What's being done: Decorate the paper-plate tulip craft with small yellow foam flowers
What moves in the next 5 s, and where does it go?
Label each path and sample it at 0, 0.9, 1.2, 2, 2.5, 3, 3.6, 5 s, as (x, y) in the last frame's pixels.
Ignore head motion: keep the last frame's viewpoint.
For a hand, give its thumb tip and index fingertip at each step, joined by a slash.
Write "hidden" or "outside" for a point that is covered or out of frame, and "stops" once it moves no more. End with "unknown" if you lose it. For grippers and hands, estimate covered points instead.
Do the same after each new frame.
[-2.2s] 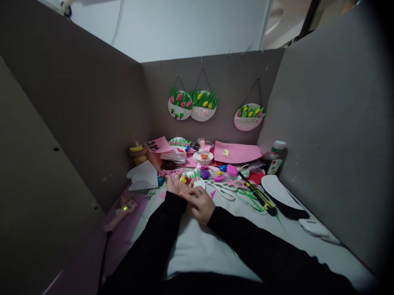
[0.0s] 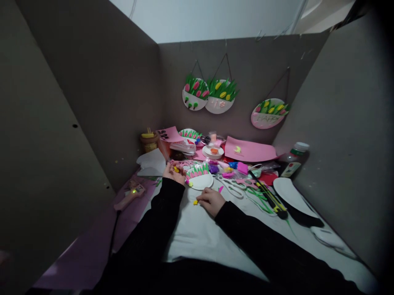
yellow foam clay lump: (176, 170) (206, 182) (209, 181) (210, 181) (209, 182) (208, 181) (208, 180) (195, 171)
left hand: (169, 162)/(175, 163) (201, 170)/(207, 172) (208, 176)/(206, 185) (209, 179)/(208, 185) (209, 179)/(208, 180) (210, 181)/(207, 186) (209, 179)/(203, 187) (175, 165)/(193, 162)
right hand: (200, 201)/(195, 200) (210, 182)/(207, 179) (212, 180)/(210, 178) (212, 181)/(209, 180) (211, 181)/(209, 181) (212, 181)/(209, 183) (211, 183)/(206, 177) (192, 201)/(192, 183)

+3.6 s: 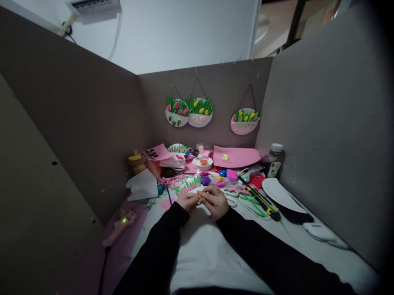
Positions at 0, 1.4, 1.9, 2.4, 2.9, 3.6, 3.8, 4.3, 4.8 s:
yellow foam clay lump: (199, 196) (186, 188) (186, 188) (186, 188) (186, 187) (186, 188) (186, 187) (182, 187) (186, 188)
left hand: (200, 195)/(196, 203) (166, 185)/(183, 178) (168, 184)/(185, 178) (165, 185)/(182, 179) (166, 185)/(183, 178) (166, 183)/(181, 179) (165, 184)/(181, 179) (162, 185)/(179, 179) (165, 184)/(181, 179)
right hand: (202, 198)/(197, 192) (186, 222)/(183, 202) (185, 228)/(183, 198) (188, 232)/(179, 202) (191, 211)/(184, 203) (189, 214)/(184, 197) (190, 216)/(183, 199) (187, 218)/(184, 196) (186, 220)/(183, 197)

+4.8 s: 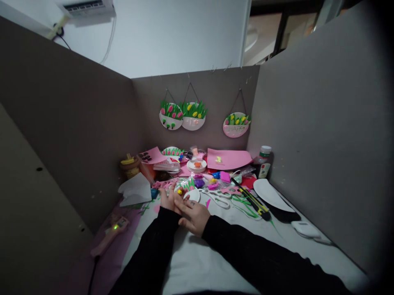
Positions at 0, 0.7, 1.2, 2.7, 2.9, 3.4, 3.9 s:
right hand: (179, 224)/(176, 201) (179, 221)/(176, 203) (181, 219)/(175, 207) (187, 221)/(173, 209) (187, 219)/(174, 207) (184, 215)/(177, 204) (184, 213)/(178, 207)

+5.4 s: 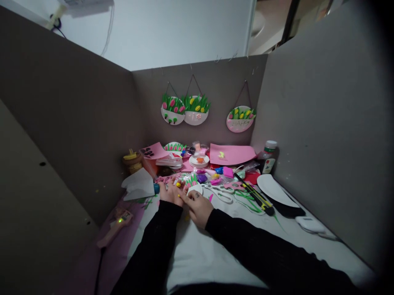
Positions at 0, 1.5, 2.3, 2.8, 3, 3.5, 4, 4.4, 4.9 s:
yellow foam clay lump: (179, 184) (181, 185) (186, 189) (179, 190) (172, 200) hidden hidden hidden hidden
small yellow foam petal: (179, 196) (179, 198) (183, 200) (187, 203) (192, 214) (189, 217) stops
left hand: (158, 181)/(174, 178) (163, 181)/(177, 179) (170, 182)/(182, 182) (172, 180)/(178, 182) (184, 200)/(183, 196) (188, 222)/(190, 215) (189, 223)/(190, 217) (186, 209)/(185, 201) (202, 191)/(201, 190)
right hand: (191, 211)/(178, 193) (191, 211)/(178, 196) (187, 202)/(183, 200) (190, 203)/(187, 203) (194, 215)/(191, 215) (191, 219)/(192, 219) (194, 218)/(193, 219) (195, 212)/(191, 213) (198, 196)/(194, 190)

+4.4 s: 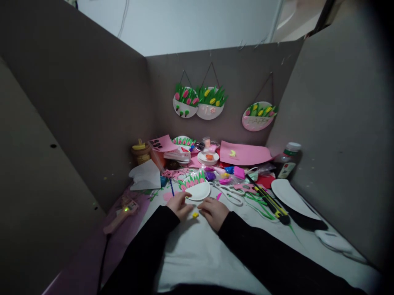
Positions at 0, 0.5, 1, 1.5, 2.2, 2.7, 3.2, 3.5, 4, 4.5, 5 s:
yellow foam clay lump: hidden hidden (206, 194) (206, 192) (204, 193) hidden hidden hidden hidden (195, 184) (192, 183)
left hand: (192, 206)/(192, 197) (212, 189)/(210, 188) (206, 190)/(205, 197) (207, 192)/(204, 198) (206, 192)/(205, 196) (206, 193)/(204, 198) (204, 187)/(202, 196) (204, 189)/(199, 200) (198, 185)/(204, 184) (177, 174)/(192, 175) (172, 175)/(187, 174)
right hand: (202, 209)/(197, 210) (207, 194)/(203, 187) (207, 194)/(204, 191) (208, 193)/(205, 190) (208, 194)/(203, 191) (207, 193)/(203, 197) (210, 191)/(205, 187) (207, 194)/(201, 188) (204, 195)/(204, 197) (197, 201)/(188, 191) (192, 209)/(187, 193)

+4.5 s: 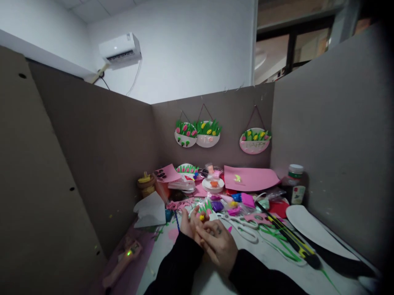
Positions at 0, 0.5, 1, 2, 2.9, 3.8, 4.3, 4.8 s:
yellow foam clay lump: (201, 217) (199, 217) (207, 222) (197, 215) (197, 214) (194, 213) (190, 211) (198, 214)
left hand: (183, 207)/(198, 207) (178, 208)/(193, 206) (187, 210)/(203, 208) (174, 208)/(190, 205) (173, 207)/(190, 204) (172, 207)/(189, 203) (168, 209)/(185, 203) (173, 207)/(191, 203)
right hand: (205, 240)/(195, 226) (201, 250)/(193, 230) (207, 236)/(201, 235) (211, 244)/(194, 223) (209, 248)/(193, 226) (211, 250)/(193, 228) (212, 252)/(193, 227) (209, 250)/(193, 225)

